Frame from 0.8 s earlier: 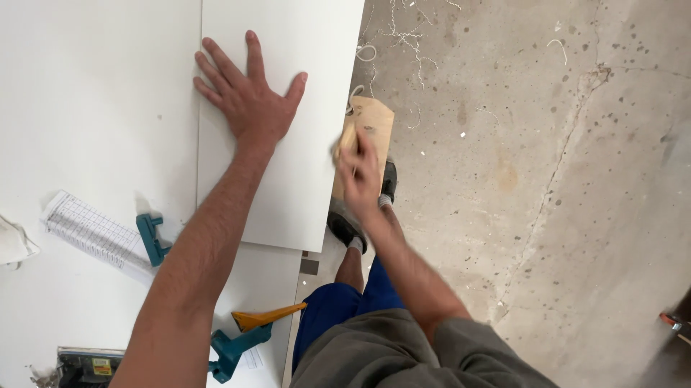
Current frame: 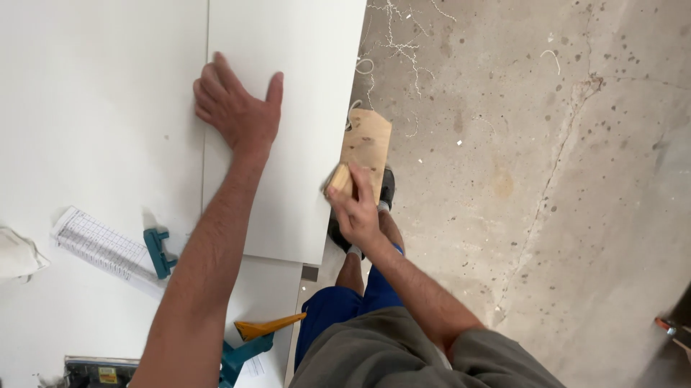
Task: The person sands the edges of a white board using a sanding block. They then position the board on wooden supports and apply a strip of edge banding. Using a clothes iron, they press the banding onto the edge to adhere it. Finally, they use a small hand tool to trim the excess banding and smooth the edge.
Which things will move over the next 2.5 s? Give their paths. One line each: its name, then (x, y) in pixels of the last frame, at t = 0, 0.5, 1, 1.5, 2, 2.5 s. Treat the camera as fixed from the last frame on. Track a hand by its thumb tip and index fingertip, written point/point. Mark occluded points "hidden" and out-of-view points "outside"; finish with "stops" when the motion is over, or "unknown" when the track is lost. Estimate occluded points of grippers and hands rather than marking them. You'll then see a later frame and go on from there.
wooden sanding block: (339, 181) (355, 83) outside outside outside outside
left hand: (279, 75)/(218, 56) (295, 92)/(230, 51) (295, 95)/(239, 50) (294, 87)/(242, 44) (293, 92)/(246, 43) (296, 97)/(254, 52)
right hand: (334, 197)/(328, 188) (346, 103)/(345, 91) outside outside (363, 1)/outside outside

